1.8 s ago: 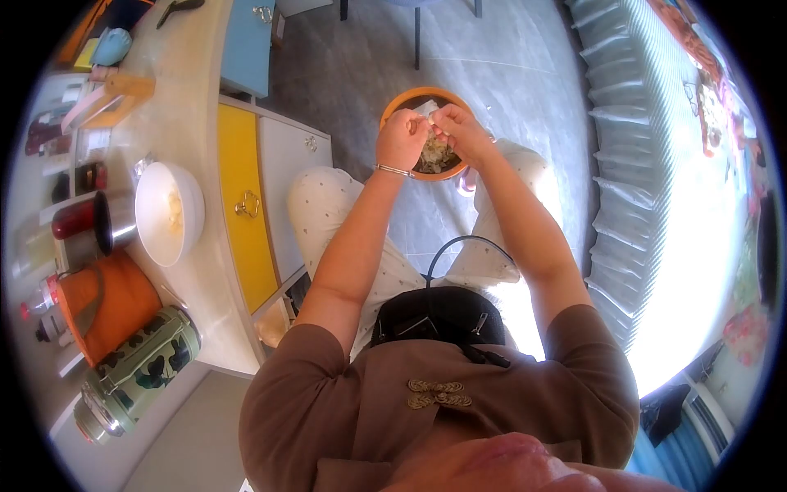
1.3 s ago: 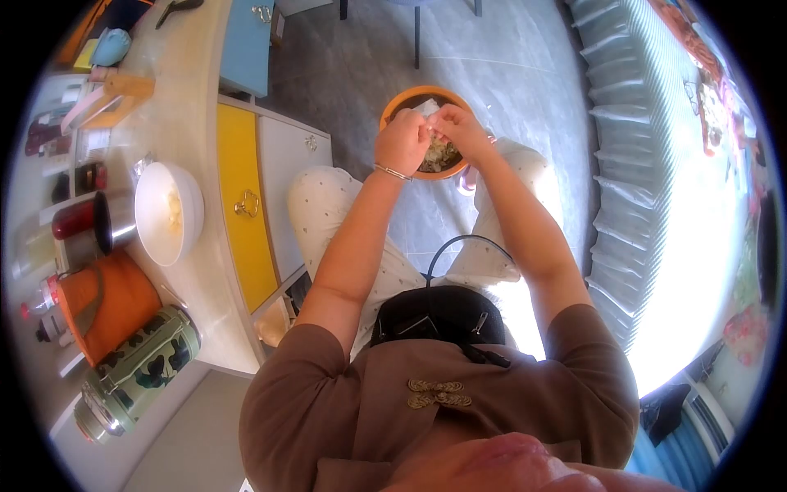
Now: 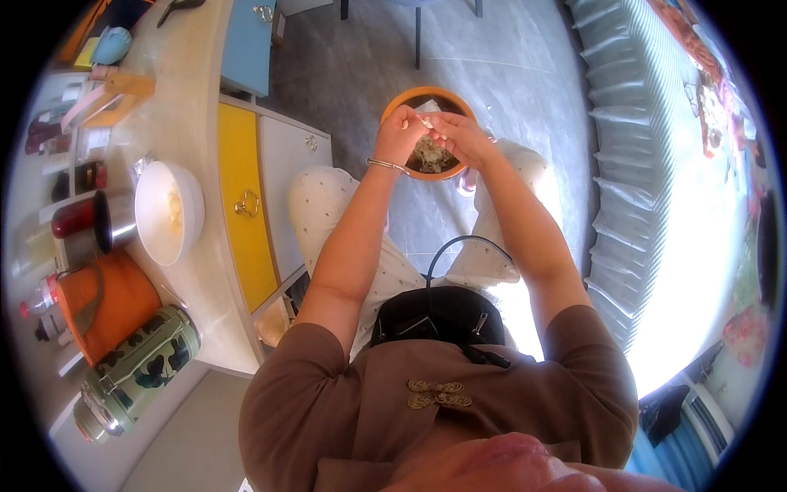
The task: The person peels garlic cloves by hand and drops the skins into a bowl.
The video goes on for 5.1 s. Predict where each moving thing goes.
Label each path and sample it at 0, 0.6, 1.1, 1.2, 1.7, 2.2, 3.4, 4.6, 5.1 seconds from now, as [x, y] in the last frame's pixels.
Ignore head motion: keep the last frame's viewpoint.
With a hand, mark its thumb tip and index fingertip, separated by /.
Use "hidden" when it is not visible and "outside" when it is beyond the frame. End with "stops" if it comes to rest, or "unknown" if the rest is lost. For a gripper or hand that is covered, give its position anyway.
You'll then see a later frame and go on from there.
garlic clove: [427, 123] [428, 122] [426, 121] [426, 119] [427, 117] [423, 120] [423, 122] [426, 118] [439, 112]

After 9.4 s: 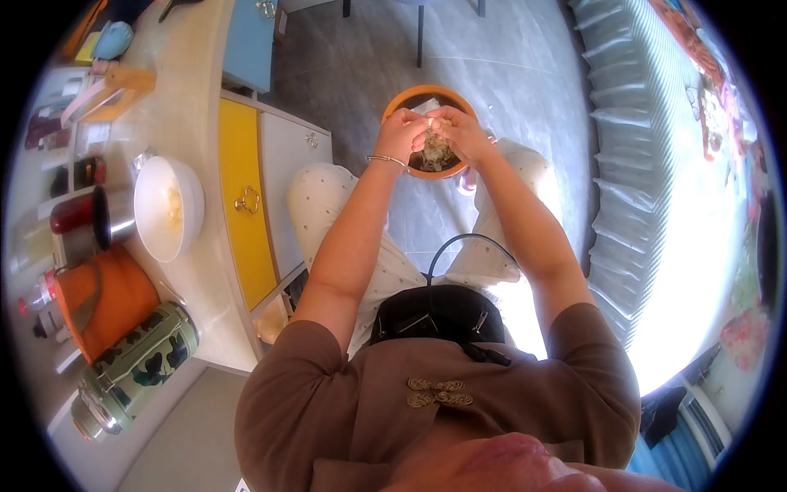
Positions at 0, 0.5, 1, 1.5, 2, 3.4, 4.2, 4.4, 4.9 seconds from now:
left hand: [427, 121]/[422, 119] [427, 121]/[422, 119] [426, 116]/[424, 117] [425, 122]/[418, 119] [426, 121]/[419, 120] [428, 114]/[427, 127] [412, 107]/[416, 125] [411, 105]/[410, 117] [432, 116]/[431, 119]

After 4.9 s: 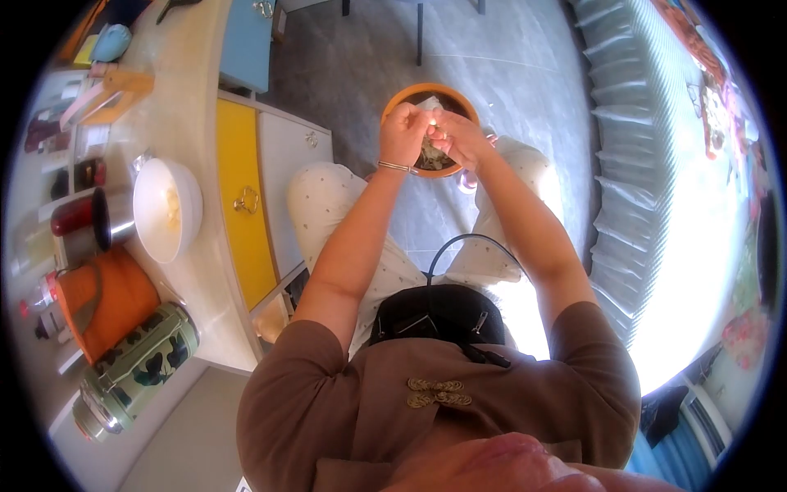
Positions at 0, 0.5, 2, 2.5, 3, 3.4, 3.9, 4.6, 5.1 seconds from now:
garlic clove: [433, 122] [434, 116] hidden [134, 213] hidden hidden hidden hidden hidden
left hand: [432, 114]/[430, 117] [407, 104]/[409, 126] [378, 98]/[404, 96] [379, 97]/[407, 95] [365, 107]/[392, 107] [369, 106]/[396, 105] [373, 109]/[401, 110] [379, 112]/[408, 114] [384, 111]/[412, 116]
right hand: [436, 112]/[425, 119] [440, 109]/[423, 112] [108, 229]/[125, 229] [110, 193]/[116, 219] [113, 183]/[115, 177] [276, 63]/[270, 63] [447, 110]/[441, 101] [460, 123]/[451, 113] [454, 119]/[445, 108]

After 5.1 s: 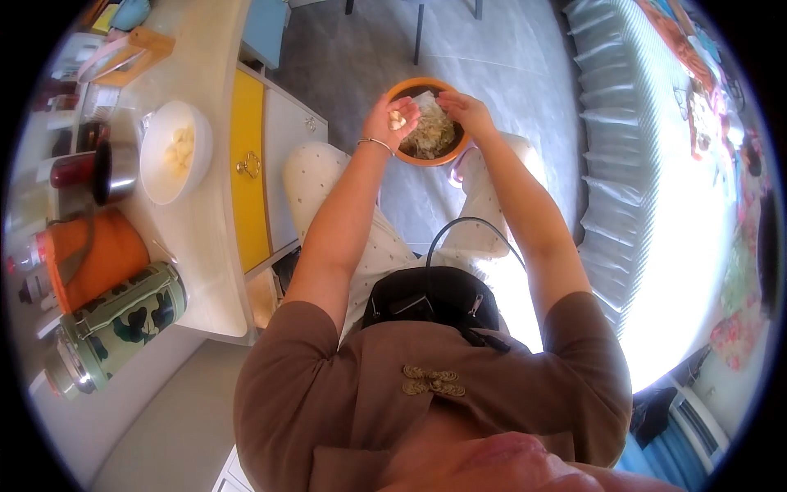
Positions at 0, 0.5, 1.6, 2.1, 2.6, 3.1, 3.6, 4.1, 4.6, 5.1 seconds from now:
left hand: [384, 94]/[409, 100] [393, 95]/[425, 106] [424, 105]/[424, 116] [419, 103]/[423, 115] [411, 104]/[418, 109] [426, 107]/[426, 110] [427, 108]/[425, 111] [428, 107]/[425, 110] [425, 109]/[426, 111] [421, 101]/[422, 109]
right hand: [448, 104]/[440, 95] [436, 105]/[432, 102] [428, 119]/[430, 113] [430, 117]/[426, 114] [442, 105]/[431, 101] [436, 107]/[430, 104] stops

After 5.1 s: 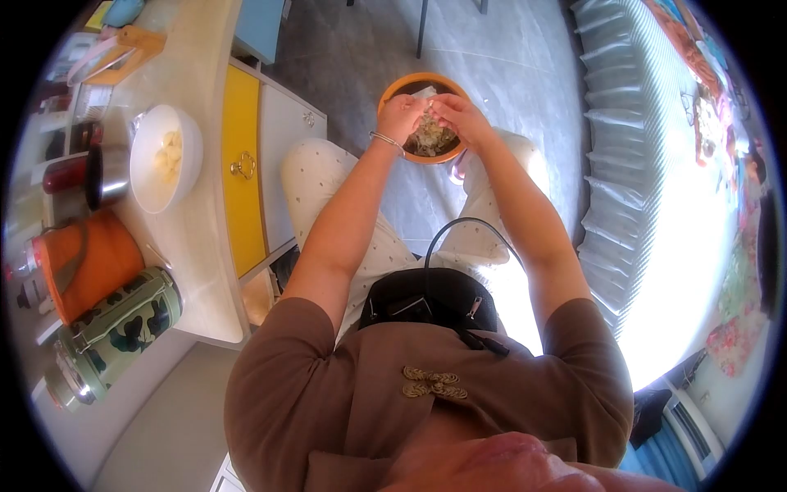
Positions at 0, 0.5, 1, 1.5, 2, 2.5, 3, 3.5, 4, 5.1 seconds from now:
left hand: [423, 98]/[424, 106] [426, 104]/[424, 107] [427, 104]/[424, 107] [427, 107]/[422, 109] [428, 112]/[423, 110] [430, 114]/[424, 113] [430, 117]/[424, 116] [430, 116]/[424, 119] [427, 111]/[421, 111] [421, 108]/[419, 116]

